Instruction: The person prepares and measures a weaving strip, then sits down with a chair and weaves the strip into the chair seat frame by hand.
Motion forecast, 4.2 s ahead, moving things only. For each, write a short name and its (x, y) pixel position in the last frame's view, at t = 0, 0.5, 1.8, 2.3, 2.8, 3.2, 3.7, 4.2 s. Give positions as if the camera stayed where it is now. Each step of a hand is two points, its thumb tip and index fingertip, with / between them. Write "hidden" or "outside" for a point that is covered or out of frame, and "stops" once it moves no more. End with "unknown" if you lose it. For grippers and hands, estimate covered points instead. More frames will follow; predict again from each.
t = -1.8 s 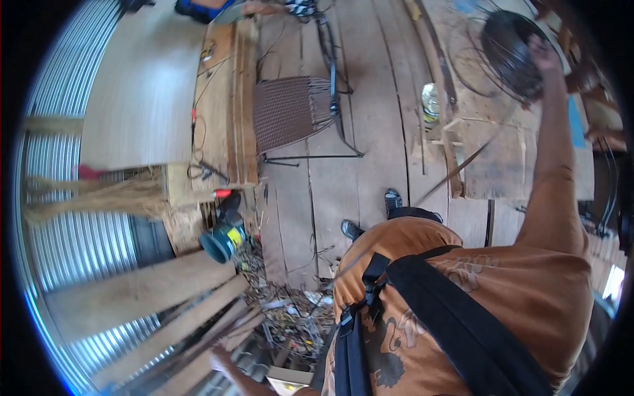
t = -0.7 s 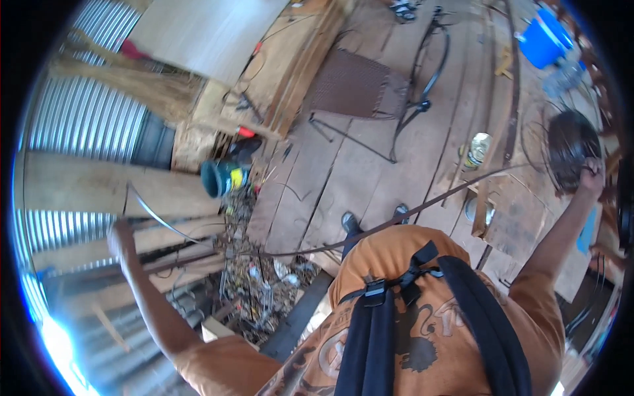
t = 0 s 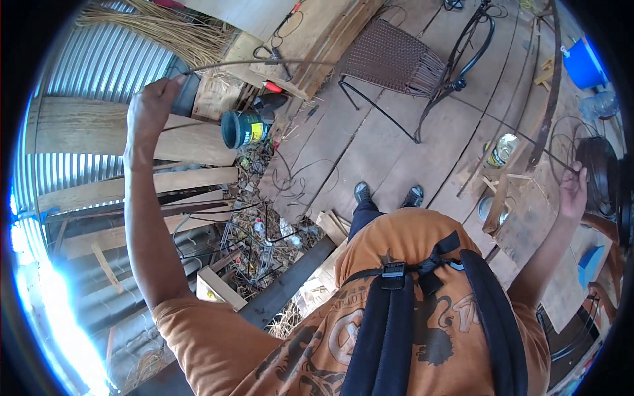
long dark brown weaving strip: (396, 77) (489, 95) (355, 94) (412, 110) (450, 86) (429, 171) (511, 196) (463, 212)
left hand: (180, 79)/(172, 90) (113, 138)/(110, 145) (158, 139)/(155, 146) (383, 122)/(380, 118) (332, 102)/(328, 92) (407, 182)/(411, 162) (260, 157)/(258, 154) (225, 114)/(223, 113)
right hand: (584, 173)/(581, 161) (588, 191)/(586, 180) (609, 192)/(610, 192) (471, 99)/(458, 92) (444, 115)/(445, 111) (372, 164)/(367, 154) (581, 178)/(580, 171) (602, 237)/(591, 232)

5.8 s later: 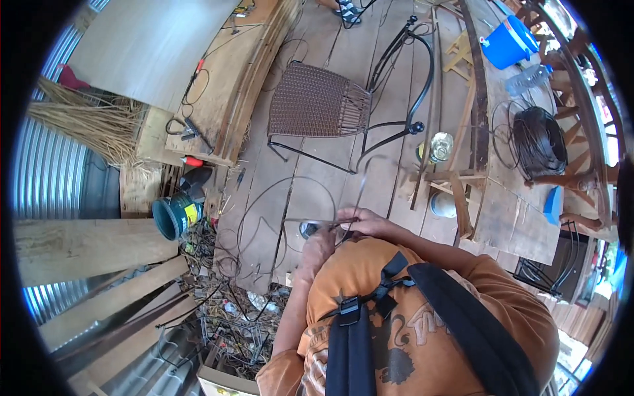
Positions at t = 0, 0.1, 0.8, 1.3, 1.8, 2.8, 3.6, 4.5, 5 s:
long dark brown weaving strip: (342, 222) (341, 214) (405, 191) (330, 216) (390, 258) (344, 249) (384, 269) (217, 293) (183, 308)
left hand: (331, 230)/(328, 231) (335, 238)/(333, 238) (252, 326)/(248, 327) (329, 231)/(325, 229) (195, 308)/(191, 309) (253, 281)/(248, 280) (78, 274)/(67, 260) (50, 319)/(45, 310) (64, 332)/(60, 327)
right hand: (341, 226)/(336, 221) (341, 223)/(334, 221) (423, 196)/(422, 197) (345, 230)/(343, 214) (449, 285)/(451, 288) (412, 270)/(419, 260) (418, 250)/(422, 242) (400, 214)/(402, 212) (386, 209)/(390, 213)

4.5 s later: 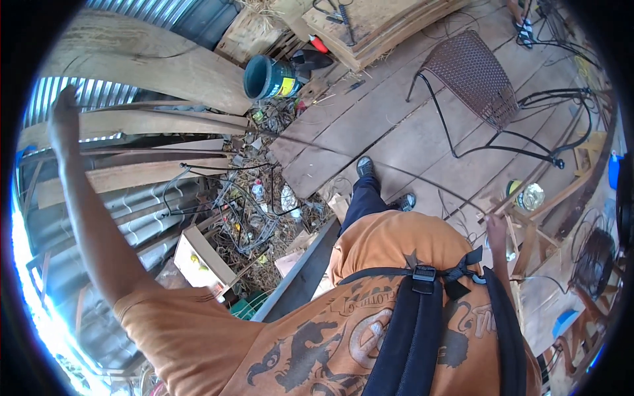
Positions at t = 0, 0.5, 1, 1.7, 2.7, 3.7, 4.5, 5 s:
long dark brown weaving strip: (332, 151) (259, 147) (340, 134) (377, 110) (344, 100) (357, 117) (396, 70) (374, 65)
metal snips with dark loop handles: (327, 10) (327, 10) (327, 10) (327, 10) (329, 12) (382, 101) (371, 108) (311, 55)
left hand: (72, 91)/(73, 82) (79, 119)/(78, 113) (302, 124)/(306, 118) (349, 113)/(346, 117) (335, 103)/(332, 109) (328, 106)/(330, 110) (334, 83)/(335, 88) (306, 58)/(307, 61)
right hand: (487, 216)/(487, 216) (479, 203)/(479, 208) (372, 148)/(375, 152) (392, 107)/(394, 109) (339, 14)/(338, 13) (375, 100)/(380, 108) (361, 102)/(364, 119) (309, 53)/(312, 67)

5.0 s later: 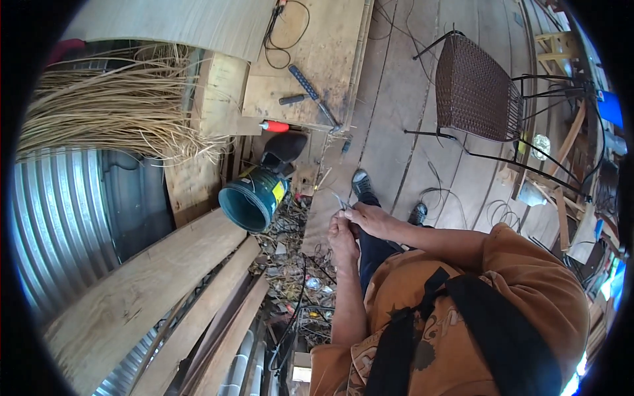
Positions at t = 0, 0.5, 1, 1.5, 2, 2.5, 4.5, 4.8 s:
long dark brown weaving strip: (436, 190) (414, 191) (340, 228) (465, 216) (493, 239) (517, 263) (520, 274) (571, 311)
metal snips with dark loop handles: (347, 207) (358, 208) (333, 121) (287, 87) stops
left hand: (342, 212)/(349, 218) (336, 211)/(342, 208) (362, 247)/(364, 247) (401, 259)/(400, 254) (427, 267)/(422, 272) (519, 254)/(511, 255) (513, 236)/(503, 245) (585, 240)/(576, 248)
right hand: (349, 211)/(354, 217) (359, 211)/(369, 219) (325, 123)/(337, 130) (398, 253)/(400, 254) (527, 238)/(530, 244) (532, 248)/(530, 244) (511, 346)/(513, 344) (573, 338)/(575, 334)

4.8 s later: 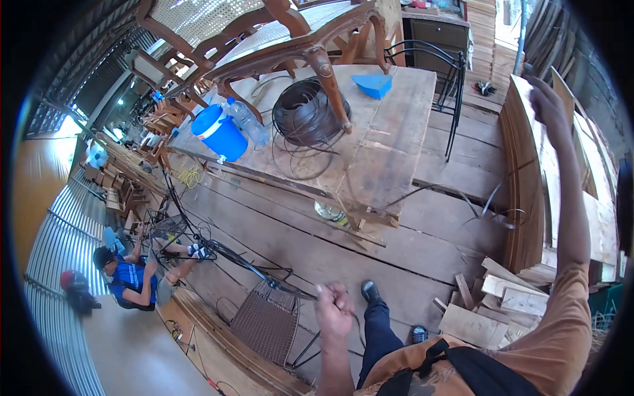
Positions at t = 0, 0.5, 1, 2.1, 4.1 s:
long dark brown weaving strip: (475, 211) (374, 90) (315, 101) (334, 312) (402, 311)
left hand: (315, 285)/(338, 290) (299, 85)/(309, 84) (274, 117)/(282, 121) (350, 347)/(349, 347) outside
right hand: (535, 88)/(528, 81) (360, 76)/(359, 77) (353, 62)/(356, 60) (353, 328)/(341, 306) (424, 266)/(423, 263)

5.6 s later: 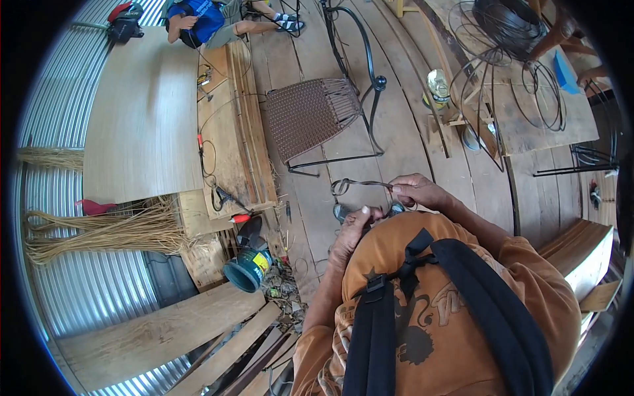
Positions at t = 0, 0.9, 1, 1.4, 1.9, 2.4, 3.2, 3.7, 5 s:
long dark brown weaving strip: (357, 184) (354, 193) (353, 195) (241, 234) (221, 209) (299, 191) (264, 234) (299, 213) (347, 200)
left hand: (370, 207)/(381, 213) (313, 248)/(313, 248) (323, 239)/(321, 244) (176, 239)/(182, 249) (127, 225)/(135, 236) (231, 227)/(234, 224) (171, 252)/(169, 249) (215, 230)/(219, 231) (238, 275)/(239, 276)
right hand: (395, 188)/(390, 195) (404, 193)/(401, 185) (384, 198)/(380, 190) (300, 230)/(308, 230) (326, 212)/(329, 214) (357, 219)/(363, 195) (373, 216)/(380, 218) (360, 216)/(364, 201) (397, 218)/(406, 220)

